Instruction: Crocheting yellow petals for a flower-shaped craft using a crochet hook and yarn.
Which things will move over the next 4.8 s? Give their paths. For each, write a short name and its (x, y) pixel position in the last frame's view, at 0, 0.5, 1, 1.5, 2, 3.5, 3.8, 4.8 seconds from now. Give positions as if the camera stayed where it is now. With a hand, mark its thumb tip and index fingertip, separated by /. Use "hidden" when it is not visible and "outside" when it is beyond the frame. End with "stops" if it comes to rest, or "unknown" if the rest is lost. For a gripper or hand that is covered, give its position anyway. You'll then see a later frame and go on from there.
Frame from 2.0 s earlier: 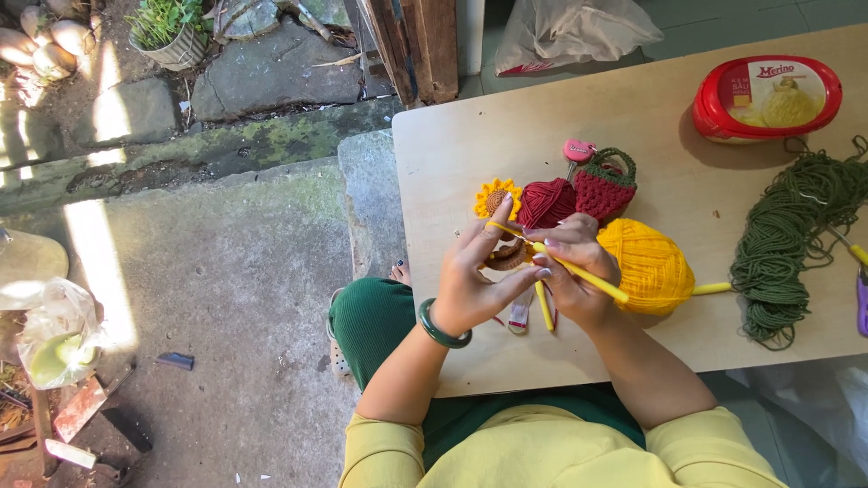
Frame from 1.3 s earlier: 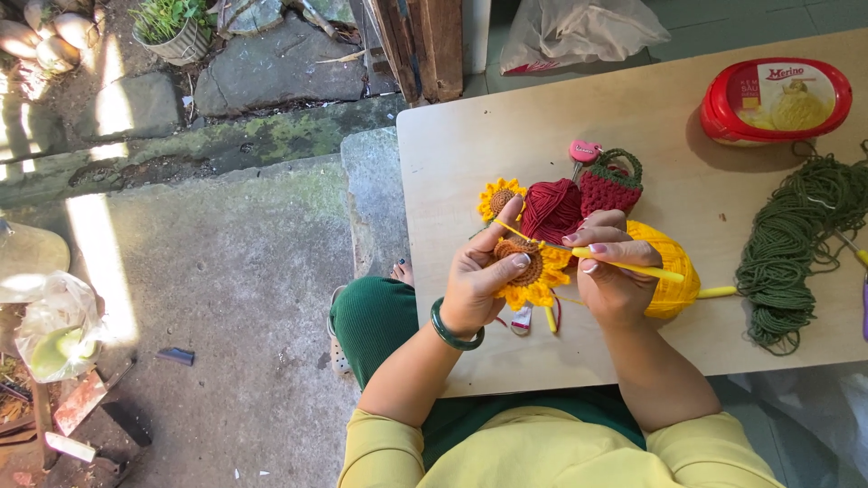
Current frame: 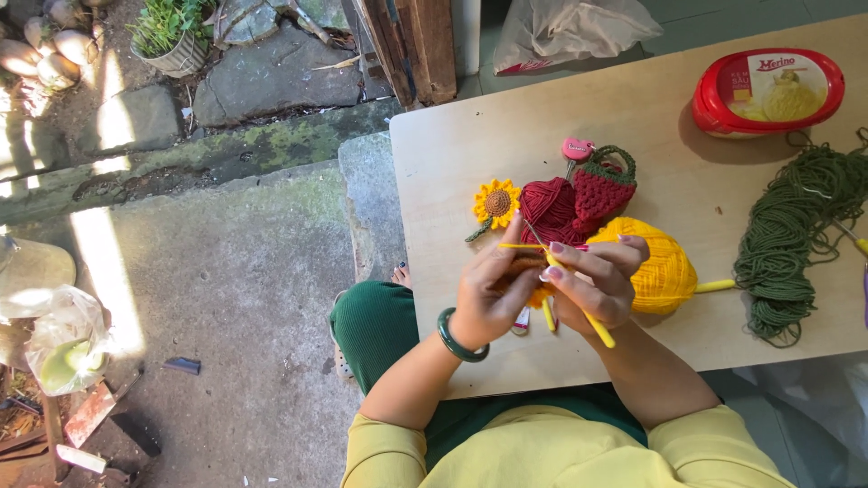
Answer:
yellow-handled crochet hook: (570, 285) (614, 263) (620, 253) (581, 271) (585, 275) (588, 248) (589, 240) (597, 271)
unfinished crochet sunflower: (529, 282) (517, 283) (512, 288) (524, 283) (527, 278) (547, 281) (536, 280) (522, 276)
left hand: (542, 269)/(527, 217) (523, 275)/(521, 214) (519, 278)/(526, 226) (536, 277)/(523, 213) (515, 252)/(518, 210) (532, 271)/(521, 207) (520, 262)/(518, 206) (501, 257)/(508, 218)
right hand: (541, 278)/(547, 283) (586, 269)/(590, 264) (604, 261)/(602, 255) (542, 273)/(548, 264) (548, 263)/(542, 255) (565, 251)/(563, 250) (570, 247)/(566, 247) (560, 272)/(554, 269)

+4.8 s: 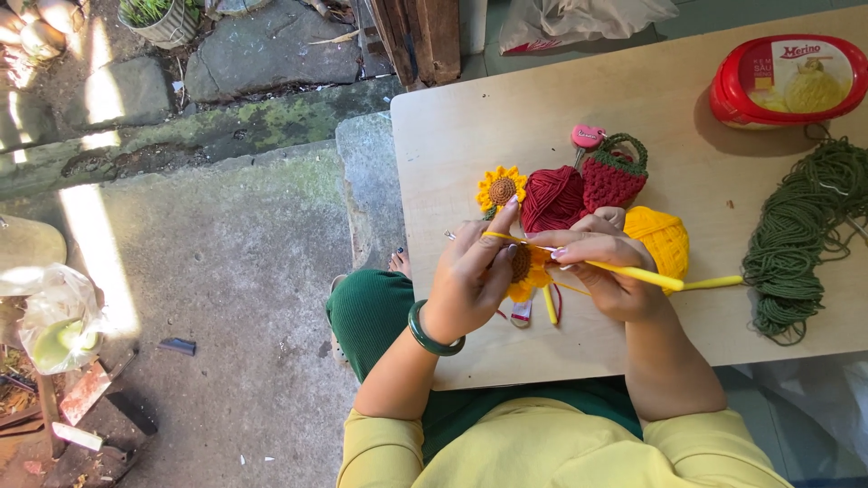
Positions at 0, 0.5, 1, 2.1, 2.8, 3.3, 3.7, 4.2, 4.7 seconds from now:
yellow-handled crochet hook: (605, 267) (623, 256) (618, 246) (623, 264) (586, 298) (577, 293) (594, 307) (605, 289) (613, 266)
unfinished crochet sunflower: (526, 270) (538, 250) (531, 262) (528, 269) (516, 254) (533, 264) (535, 291) (506, 268) (513, 264)
left hand: (504, 249)/(513, 209) (512, 258)/(504, 223) (512, 257)/(505, 217) (506, 261)/(502, 218) (532, 255)/(504, 209) (540, 268)/(528, 248) (533, 301)/(525, 198) (505, 259)/(490, 187) (507, 254)/(507, 192)
right hand: (566, 267)/(559, 263) (605, 264)/(598, 264) (606, 261)/(595, 257) (602, 275)/(594, 265) (550, 287)/(548, 279) (544, 283)/(548, 282) (558, 311)/(558, 299) (570, 295)/(558, 279) (577, 264)/(573, 256)

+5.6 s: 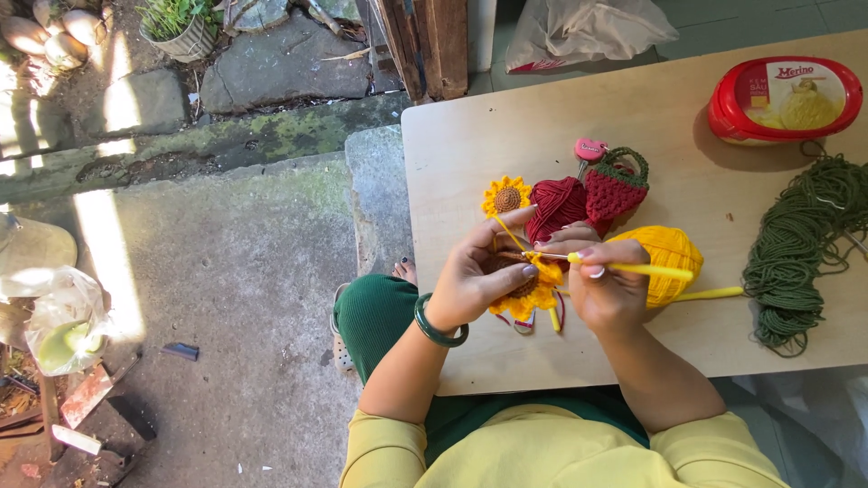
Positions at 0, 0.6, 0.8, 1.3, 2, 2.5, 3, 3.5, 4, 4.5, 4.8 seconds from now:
yellow-handled crochet hook: (610, 266) (601, 281) (581, 295) (610, 260) (617, 264) (614, 247) (597, 286) (595, 299) (603, 277) (606, 248) (577, 248)
unfinished crochet sunflower: (525, 286) (533, 272) (536, 297) (520, 283) (517, 288) (523, 281) (535, 285) (535, 295) (515, 292) (509, 293) (516, 284)
left hand: (533, 273)/(528, 211) (536, 258)/(528, 215) (556, 272)/(538, 212) (539, 272)/(517, 210) (534, 276)/(523, 220) (541, 270)/(531, 213) (544, 266)/(530, 209) (554, 278)/(547, 224) (527, 273)/(520, 217) (524, 276)/(524, 227) (533, 265)/(529, 244)
right hand: (594, 270)/(583, 260) (576, 279)/(561, 269) (552, 288)/(552, 299) (597, 269)/(586, 260) (593, 273)/(585, 269) (611, 248)/(593, 246) (562, 275)/(559, 265) (562, 285)/(559, 285) (582, 276)/(572, 269) (603, 248)/(586, 248) (561, 251)/(551, 243)

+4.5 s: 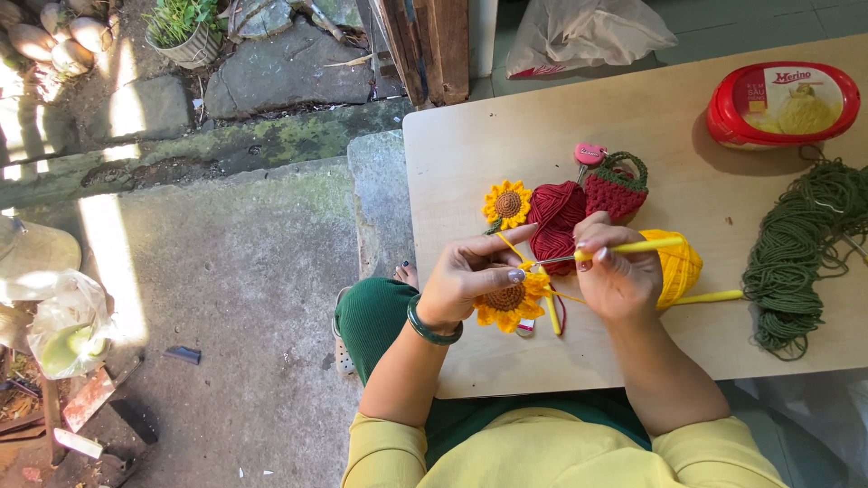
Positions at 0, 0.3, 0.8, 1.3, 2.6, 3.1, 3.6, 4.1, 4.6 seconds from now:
yellow-handled crochet hook: (606, 251) (577, 250) (660, 256) (608, 154) (604, 260) (606, 226) (634, 266) (614, 278) (626, 284)
unfinished crochet sunflower: (510, 296) (517, 286) (577, 268) (569, 216) (533, 281) (535, 264) (564, 278) (574, 280) (563, 277)
left hand: (524, 279)/(525, 230) (534, 267)/(530, 247) (595, 236)/(591, 253) (555, 186)/(564, 189) (536, 260)/(543, 260) (544, 243)/(550, 219) (583, 256)/(580, 235) (577, 255)/(567, 211) (568, 259)/(563, 218)
right hand: (603, 251)/(586, 250) (562, 253)/(552, 246) (635, 249)/(653, 225) (628, 231)/(663, 206) (562, 250)/(565, 234) (571, 222)/(576, 215) (599, 250)/(612, 250) (585, 259)/(602, 266) (587, 272)/(605, 273)

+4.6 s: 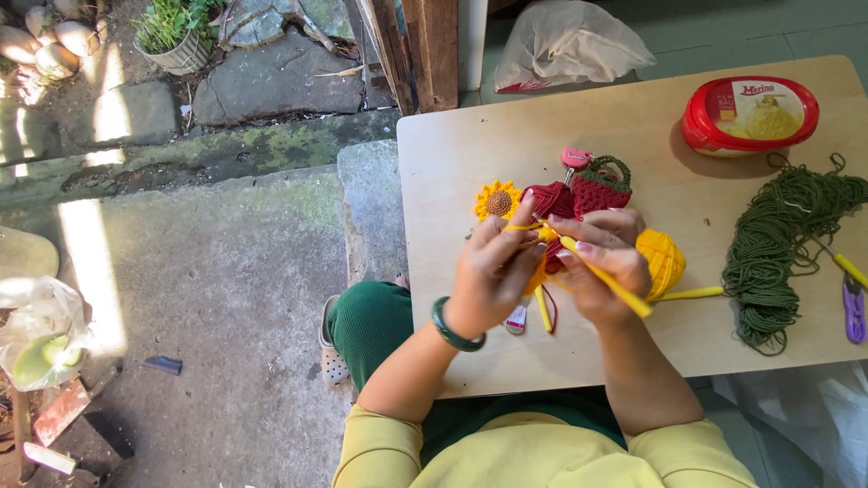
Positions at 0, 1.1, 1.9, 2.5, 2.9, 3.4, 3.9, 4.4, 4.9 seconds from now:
yellow-handled crochet hook: (593, 267) (600, 237) (594, 227) (592, 231) (588, 234) (592, 240) (600, 239) (609, 238) (608, 233)
unfinished crochet sunflower: (534, 262) (552, 264) (539, 262) (542, 265) (533, 272) (544, 271) (551, 269) (557, 267) (556, 263)
left hand: (540, 245)/(533, 203) (556, 257)/(542, 194) (538, 247)/(542, 240) (540, 257)/(535, 248) (545, 257)/(538, 207) (560, 262)/(538, 191) (554, 256)/(549, 208) (545, 252)/(544, 207) (546, 250)/(546, 200)
right hand: (556, 256)/(573, 258) (577, 237)/(587, 236) (588, 231)/(593, 226) (585, 235)/(591, 231) (574, 237)/(580, 236) (573, 240)/(584, 239) (575, 238)/(586, 239) (585, 235)/(594, 238) (586, 230)/(596, 232)

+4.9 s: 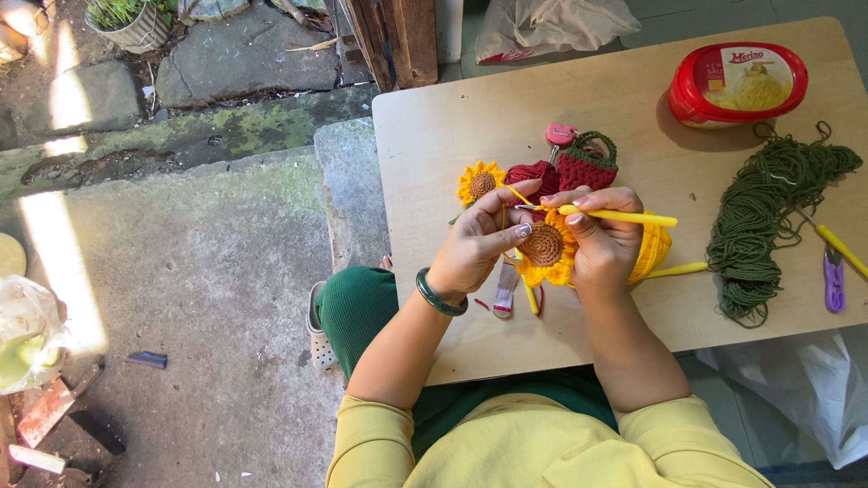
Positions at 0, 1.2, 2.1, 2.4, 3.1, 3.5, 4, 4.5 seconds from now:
yellow-handled crochet hook: (597, 214) (585, 202) (584, 201) (584, 205) stops

